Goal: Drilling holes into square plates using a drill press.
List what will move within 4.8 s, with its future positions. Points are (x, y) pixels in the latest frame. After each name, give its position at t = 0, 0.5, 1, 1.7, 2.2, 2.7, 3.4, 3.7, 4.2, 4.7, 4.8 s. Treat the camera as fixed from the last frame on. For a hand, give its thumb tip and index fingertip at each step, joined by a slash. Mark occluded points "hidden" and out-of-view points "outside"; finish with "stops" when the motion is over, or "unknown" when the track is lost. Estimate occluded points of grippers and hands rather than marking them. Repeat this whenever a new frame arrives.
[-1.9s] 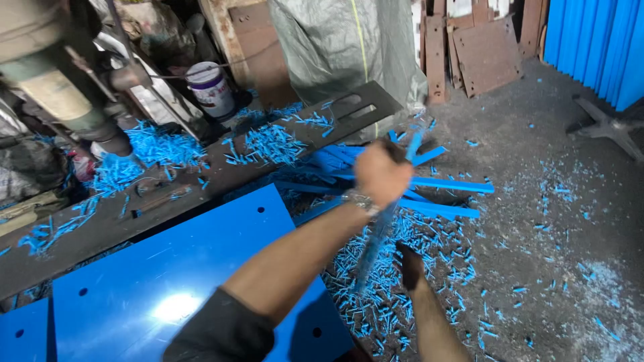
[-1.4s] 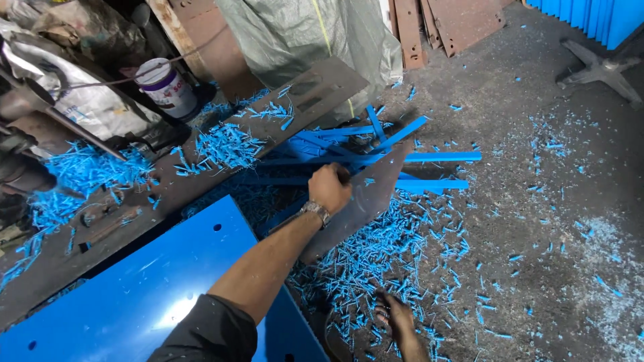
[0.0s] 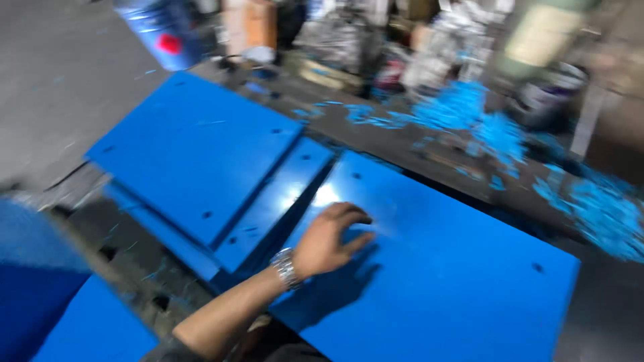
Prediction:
blue plastic plate with corner holes: (428, 271) (344, 224) (284, 142) (165, 185) (196, 212) (179, 210) (171, 212) (162, 207) (162, 186) stops
plain blue plastic plate: (96, 330) (96, 330) (96, 330) (96, 330) (96, 330) (96, 330) (96, 330) (96, 330) (96, 330) (119, 276) (119, 282)
left hand: (373, 243)/(372, 228) (255, 259)/(253, 243) (159, 216)/(176, 213) (192, 244)/(215, 231) (222, 242)/(237, 243) (204, 218)/(223, 216) (246, 273)/(265, 262) (239, 257)/(256, 248) (232, 241)/(236, 254) (159, 308)/(172, 307) (153, 302)/(167, 301)

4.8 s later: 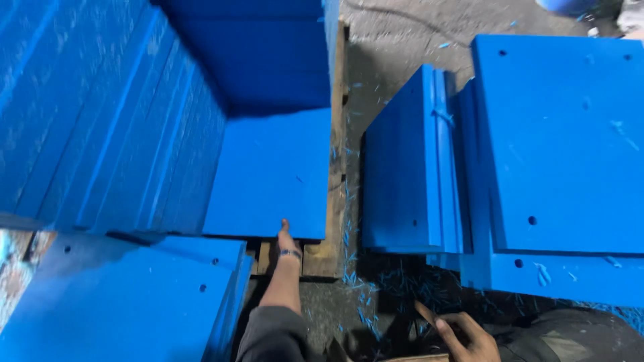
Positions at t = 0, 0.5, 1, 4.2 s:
plain blue plastic plate: (270, 174) (288, 168) (308, 235) outside
left hand: (282, 212)/(287, 215) (321, 196)/(322, 204) (367, 286)/(369, 288) outside
right hand: (440, 325)/(436, 315) (435, 295)/(435, 300) (405, 261)/(411, 270) unknown

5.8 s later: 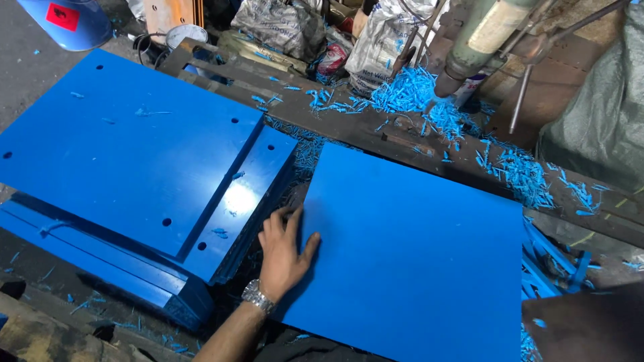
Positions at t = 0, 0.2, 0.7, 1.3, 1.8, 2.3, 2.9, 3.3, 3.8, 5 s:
brown metal template plate with corner holes: hidden hidden (608, 226) (423, 240) (416, 246) (418, 251) (420, 254) (408, 251) (403, 255) (399, 232)
plain blue plastic plate: (408, 256) (376, 268) (376, 268) hidden hidden hidden hidden hidden hidden hidden
left hand: (319, 238)/(301, 206) (405, 280)/(403, 270) (482, 256)/(488, 268) (298, 202)/(303, 192) (306, 210)/(300, 203) (321, 223)/(299, 206) (325, 225)/(304, 199) (299, 235)/(284, 211) (297, 243)/(285, 216) (447, 211)/(427, 172)

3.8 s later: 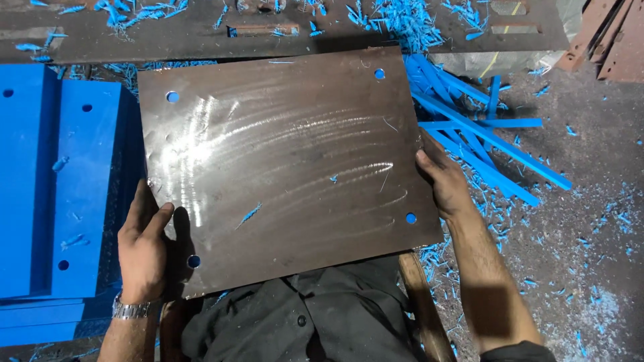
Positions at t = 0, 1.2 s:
brown metal template plate with corner holes: (290, 169) (277, 147)
left hand: (169, 208)/(143, 183) (323, 99)/(284, 58)
right hand: (418, 153)/(416, 131) (523, 158)/(517, 159)

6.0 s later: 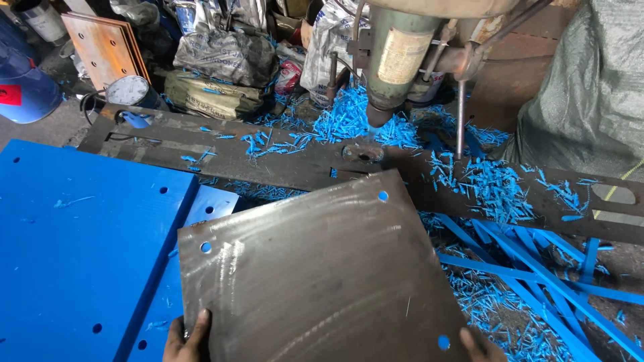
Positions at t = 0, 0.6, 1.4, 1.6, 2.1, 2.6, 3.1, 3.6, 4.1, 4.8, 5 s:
brown metal template plate with corner holes: (317, 292) (324, 262) (325, 252) stops
left hand: (205, 310)/(191, 304) (217, 278)/(211, 285) (321, 189)/(299, 162) (361, 169)/(331, 136) stops
right hand: (466, 318)/(474, 323) (463, 254)/(455, 256) (556, 158)/(576, 171) unknown

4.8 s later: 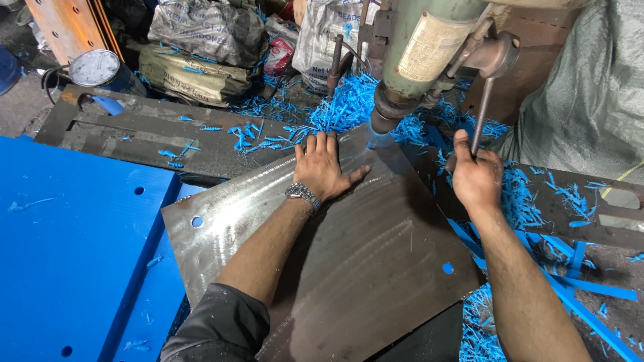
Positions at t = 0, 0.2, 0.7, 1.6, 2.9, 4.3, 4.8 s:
brown metal template plate with corner holes: (324, 257) (325, 257) (325, 253) (333, 241) (321, 212) (328, 241) (326, 235)
drill press feed handle: (491, 74) (492, 74) (490, 71) (488, 71) (469, 97) hidden hidden
left hand: (370, 169)/(329, 132) (370, 168)/(329, 132) (369, 167)/(329, 130) (370, 160)/(331, 124) (367, 155)/(327, 123) (362, 156)/(325, 122) (362, 151)/(322, 119)
right hand: (458, 132)/(452, 168) (454, 127)/(448, 162) (453, 119)/(448, 148) (449, 104)/(446, 124) (434, 79)/(444, 66) unknown

